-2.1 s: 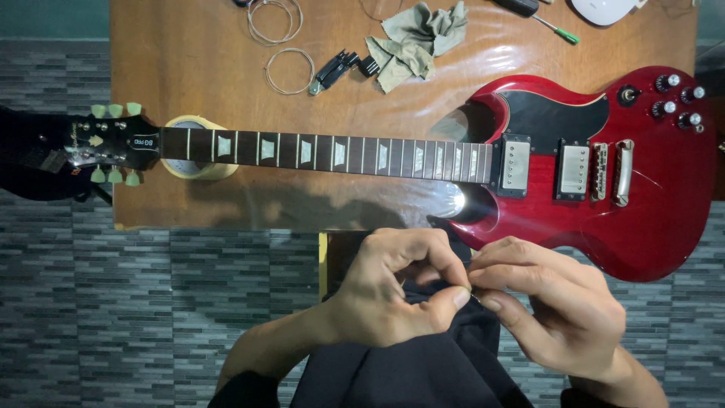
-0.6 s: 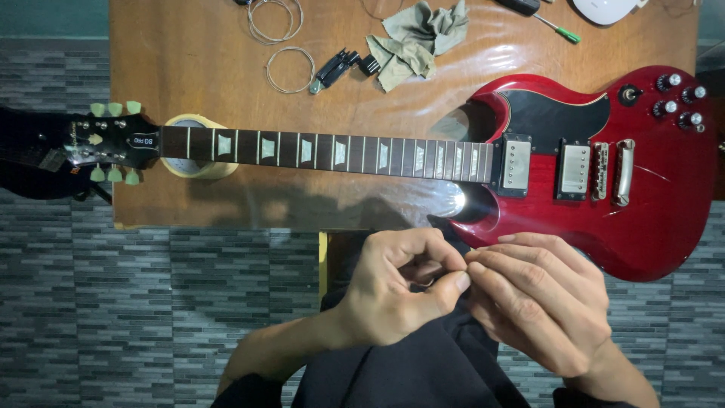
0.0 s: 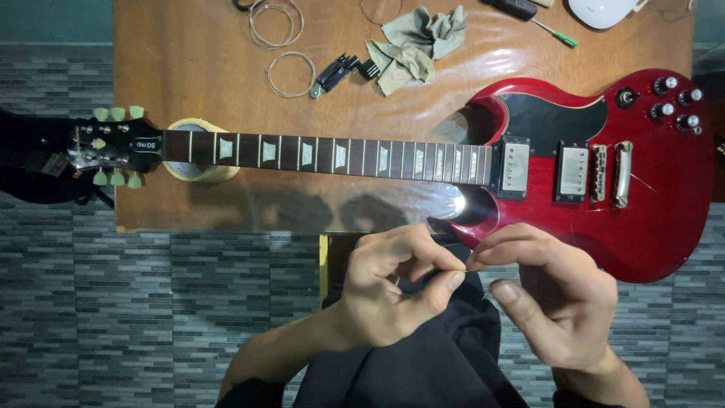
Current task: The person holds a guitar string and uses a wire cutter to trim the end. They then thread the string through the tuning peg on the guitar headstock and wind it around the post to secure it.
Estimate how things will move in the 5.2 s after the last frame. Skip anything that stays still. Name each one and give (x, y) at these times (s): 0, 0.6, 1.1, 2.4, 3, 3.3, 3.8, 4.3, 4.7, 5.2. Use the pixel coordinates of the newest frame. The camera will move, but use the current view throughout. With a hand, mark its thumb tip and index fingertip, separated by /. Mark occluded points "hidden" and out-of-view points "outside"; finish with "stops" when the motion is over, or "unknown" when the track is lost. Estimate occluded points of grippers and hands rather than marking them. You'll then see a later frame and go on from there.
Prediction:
thin metal guitar string: (467, 271) (480, 285) (477, 301) (484, 303) (474, 302) (475, 292) (482, 304) (480, 296) (483, 298) (475, 291)
left hand: (462, 271)/(459, 274) (468, 276)/(474, 285) (469, 284)/(472, 292) (452, 291)/(474, 301) (466, 301)/(470, 298) (444, 283)/(467, 295) (486, 299)/(472, 306) (479, 286)/(476, 294) (478, 287)/(473, 291) (466, 291)/(468, 285)
right hand: (495, 287)/(484, 262) (488, 284)/(475, 298) (479, 304)/(481, 301) (503, 316)/(485, 312) (481, 298)/(469, 298) (492, 293)/(469, 296) (487, 311)/(481, 306) (479, 300)/(482, 298) (491, 298)/(481, 298) (488, 290)/(481, 292)

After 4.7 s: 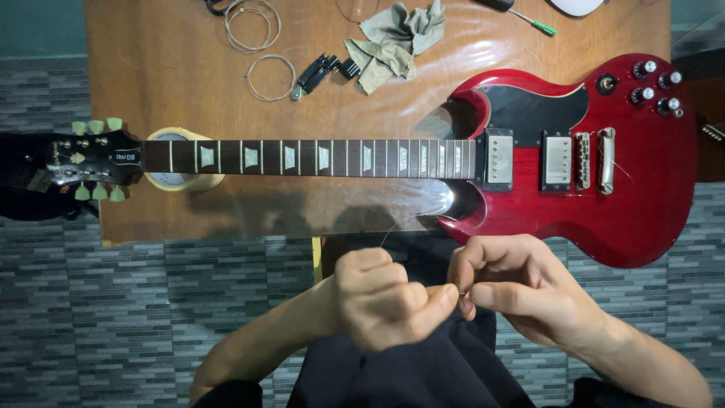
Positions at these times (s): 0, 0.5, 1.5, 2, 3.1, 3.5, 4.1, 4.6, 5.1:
thin metal guitar string: (464, 295) (456, 288) (459, 292) (458, 294) (431, 211) (430, 207) (413, 196) (439, 237) (425, 222)
black string winder and cutter tool: (322, 73) (322, 73) (322, 73) (322, 73) (322, 73) (302, 81) (471, 219) (479, 263) (467, 265)
left hand: (459, 283)/(454, 288) (447, 289)/(448, 282) (442, 289)/(452, 284) (450, 294)/(452, 297) (425, 211)/(421, 212) (426, 211)/(422, 213) (411, 205)/(410, 204) (431, 249)/(430, 242) (422, 239)/(415, 229)
right hand: (471, 294)/(463, 295) (468, 286)/(463, 288) (466, 300)/(465, 295) (469, 295)/(474, 294) (342, 85)/(328, 75) (325, 91)/(302, 67) (466, 237)/(446, 222) (459, 281)/(466, 243) (464, 276)/(468, 235)

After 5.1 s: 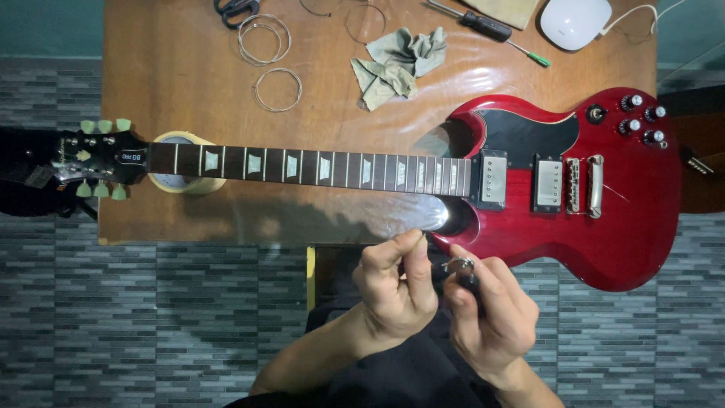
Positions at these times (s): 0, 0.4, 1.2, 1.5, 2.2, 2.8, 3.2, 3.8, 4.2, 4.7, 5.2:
thin metal guitar string: (424, 233) (428, 237) (454, 279) (459, 284) (455, 296) (455, 305) (463, 311) (461, 328) (464, 324) (469, 320) (473, 318)
black string winder and cutter tool: (462, 275) (477, 261) (474, 282) (475, 294) (469, 300) (470, 307) (472, 306) (465, 276) (465, 281) (473, 299) (485, 319)
left hand: (420, 250)/(414, 240) (424, 251)/(419, 243) (450, 290)/(448, 291) (456, 298)/(457, 294) (445, 300)/(449, 306) (448, 306)/(452, 315) (461, 322)/(461, 312) (457, 333)/(449, 333) (454, 319)/(453, 323) (456, 319)/(456, 320) (453, 331)/(472, 334)
right hand: (459, 287)/(464, 248) (474, 273)/(497, 230) (446, 346)/(441, 276) (454, 360)/(445, 288) (444, 317)/(461, 272) (452, 324)/(460, 278) (462, 325)/(461, 288) (472, 273)/(473, 280) (455, 314)/(467, 261) (470, 325)/(449, 276) (483, 354)/(451, 305)

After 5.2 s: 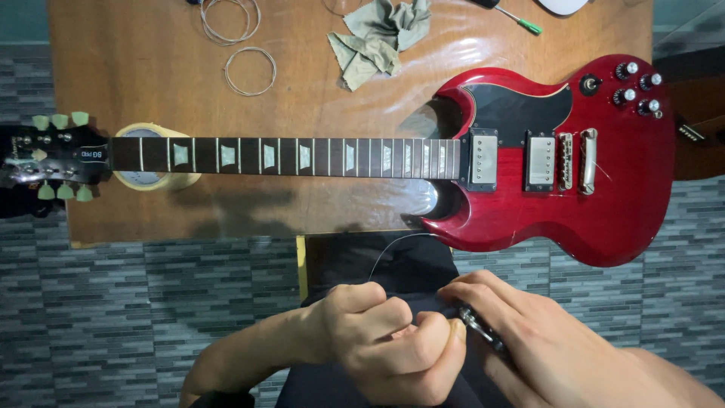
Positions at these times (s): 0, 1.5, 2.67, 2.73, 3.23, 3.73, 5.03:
thin metal guitar string: (461, 323) (462, 321) (454, 303) (442, 288) (373, 248) (483, 301) (492, 327)
black string winder and cutter tool: (475, 322) (481, 273) (604, 273) (579, 260) (558, 242) (528, 336) (492, 310)
left hand: (440, 340)/(461, 339) (453, 322)/(450, 320) (448, 302)/(445, 305) (439, 289)/(433, 291) (369, 247)/(360, 244) (473, 308)/(479, 299) (479, 330)/(485, 335)
right hand: (474, 349)/(440, 299) (483, 254)/(479, 252) (591, 288)/(588, 259) (558, 283)/(563, 247) (552, 270)/(547, 224) (515, 359)/(484, 325) (484, 329)/(470, 295)

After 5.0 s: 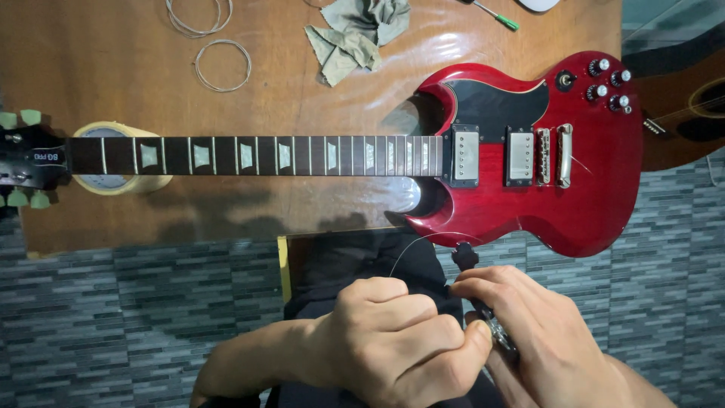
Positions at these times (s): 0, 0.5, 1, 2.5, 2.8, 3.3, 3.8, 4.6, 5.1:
thin metal guitar string: (486, 326) (487, 344) (477, 324) (449, 253) (449, 255) (457, 262) (450, 277) (439, 289) (446, 294)
black string winder and cutter tool: (483, 306) (489, 299) (490, 266) (637, 327) (559, 325) (477, 309) (502, 298) (531, 297) (512, 321)
left hand: (474, 330)/(479, 334) (476, 336)/(473, 340) (469, 325)/(454, 327) (429, 252)/(454, 250) (434, 252)/(453, 253) (443, 263)/(460, 257) (442, 280)/(448, 275) (430, 291)/(435, 294) (435, 293)/(437, 298)
right hand: (474, 326)/(460, 292) (479, 298)/(474, 287) (475, 255)/(497, 213) outside/(698, 311) (521, 334)/(531, 314) (454, 268)/(469, 260) (452, 277)/(461, 278) (526, 303)/(500, 270) (481, 300)/(460, 279)

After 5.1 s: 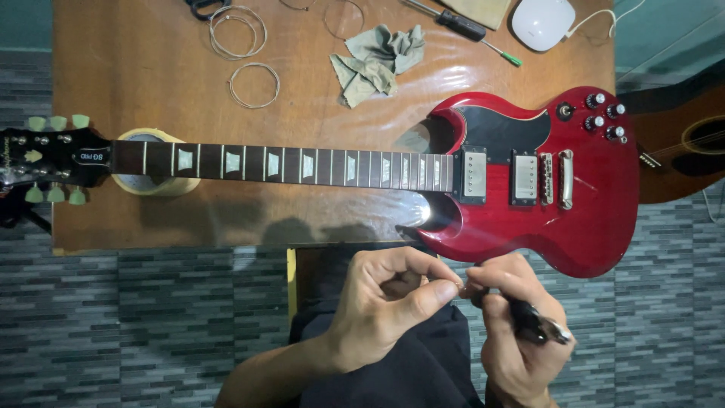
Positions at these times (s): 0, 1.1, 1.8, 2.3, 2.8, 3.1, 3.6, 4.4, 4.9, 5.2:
thin metal guitar string: (462, 289) (448, 295) (445, 282) (443, 242) (439, 240) (428, 234) (431, 241) (454, 290) stops
black string winder and cutter tool: (523, 314) (500, 298) (491, 285) (509, 271) (477, 287) (461, 281) (474, 301) (463, 240) (457, 240) (457, 243)
left hand: (453, 287)/(454, 292) (444, 294)/(436, 300) (440, 282)/(437, 286) (430, 239)/(428, 245) (437, 239)/(434, 245) (423, 231)/(426, 236) (425, 239)/(428, 244) (443, 292)/(445, 294) stops
right hand: (495, 294)/(475, 277) (478, 298)/(466, 268) (464, 266)/(475, 235) (497, 259)/(469, 241) (467, 294)/(464, 270) (438, 292)/(434, 266) (444, 309)/(424, 292) (442, 255)/(464, 202) (443, 253)/(458, 203) (446, 245)/(447, 214)

